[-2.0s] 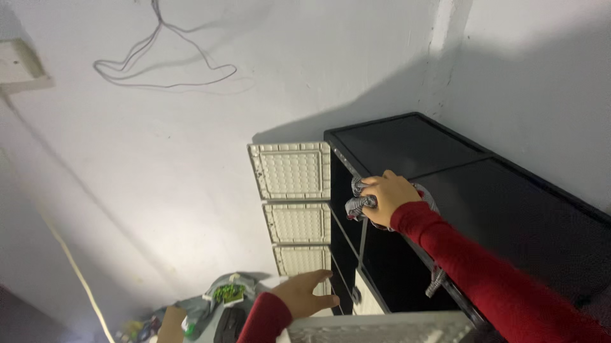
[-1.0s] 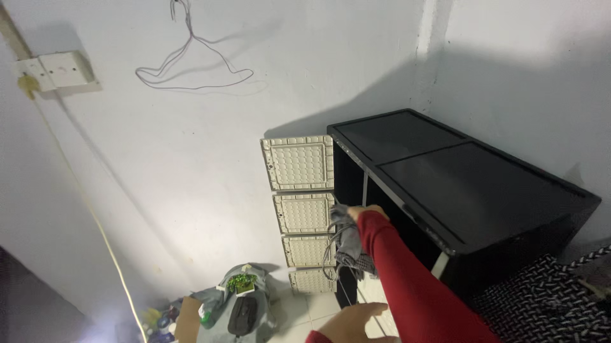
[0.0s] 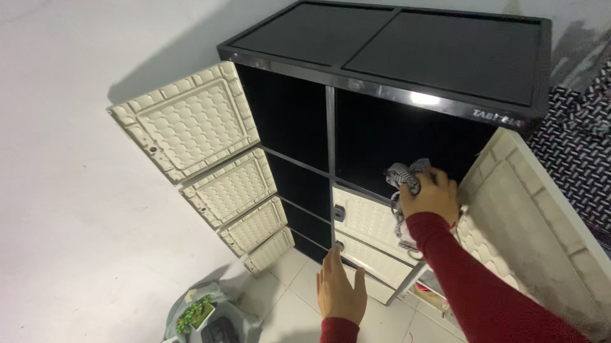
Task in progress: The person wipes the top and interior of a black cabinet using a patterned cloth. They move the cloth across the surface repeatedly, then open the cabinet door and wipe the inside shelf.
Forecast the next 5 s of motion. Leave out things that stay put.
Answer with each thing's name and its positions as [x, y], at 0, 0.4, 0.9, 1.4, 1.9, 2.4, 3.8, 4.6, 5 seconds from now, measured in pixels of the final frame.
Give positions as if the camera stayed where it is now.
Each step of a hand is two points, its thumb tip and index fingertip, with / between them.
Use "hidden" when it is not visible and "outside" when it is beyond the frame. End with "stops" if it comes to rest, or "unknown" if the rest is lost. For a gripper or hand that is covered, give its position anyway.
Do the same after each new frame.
gray patterned cloth: [407, 185] [423, 180] [412, 171] [411, 163] [425, 163] [419, 149] [394, 156] [404, 138] [399, 148]
left hand: [359, 269]/[336, 245] [354, 266]/[331, 237] [375, 199]/[370, 171] [390, 192]/[380, 167] [388, 189]/[385, 172] [386, 185]/[378, 173] [374, 180]/[360, 167] [373, 182]/[360, 167] [369, 181]/[361, 165]
right hand: [403, 187]/[416, 179] [409, 183]/[425, 174] [402, 169]/[416, 158] [401, 167]/[416, 156] [403, 174]/[416, 160] [399, 159]/[404, 147] [374, 164]/[374, 158] [383, 141]/[389, 129] [379, 152]/[379, 146]

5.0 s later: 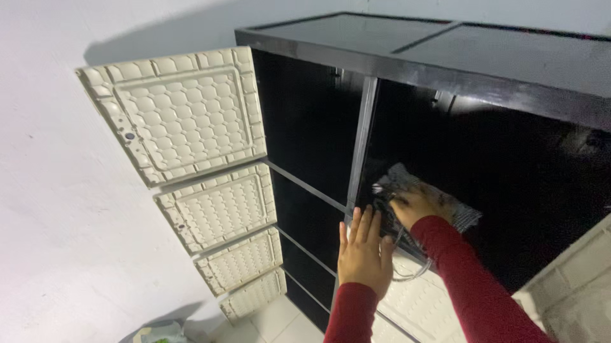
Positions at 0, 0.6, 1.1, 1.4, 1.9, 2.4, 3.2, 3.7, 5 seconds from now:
gray patterned cloth: [420, 198] [432, 181] [421, 215] [414, 206] [388, 174] [377, 165] [361, 161] [383, 172] outside
left hand: [385, 238]/[374, 213] [383, 235]/[375, 211] [391, 243]/[375, 218] [375, 238]/[351, 212] [350, 211]/[346, 190] [320, 211]/[347, 196] [293, 242]/[324, 226] [297, 229]/[324, 208] outside/[514, 86]
right hand: [394, 199]/[394, 192] [411, 176]/[418, 165] [393, 221]/[394, 213] [380, 209]/[389, 186] [394, 171]/[402, 154] [369, 185]/[371, 172] [362, 197]/[354, 156] [377, 211]/[378, 165] [594, 184]/outside

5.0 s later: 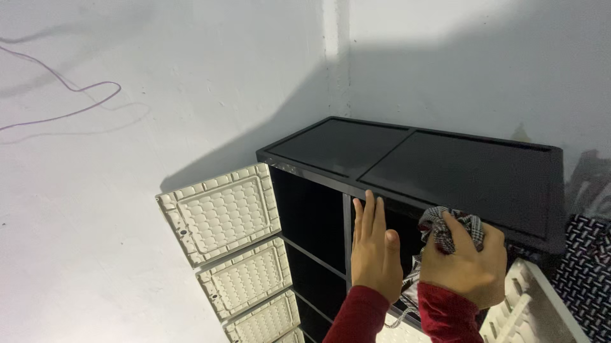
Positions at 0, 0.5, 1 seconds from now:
gray patterned cloth: [443, 229] [475, 244] [464, 263]
left hand: [391, 232]/[384, 200] [420, 232]/[413, 205] [422, 229]/[414, 209]
right hand: [435, 239]/[450, 225] [473, 245]/[490, 240] [465, 240]/[476, 227]

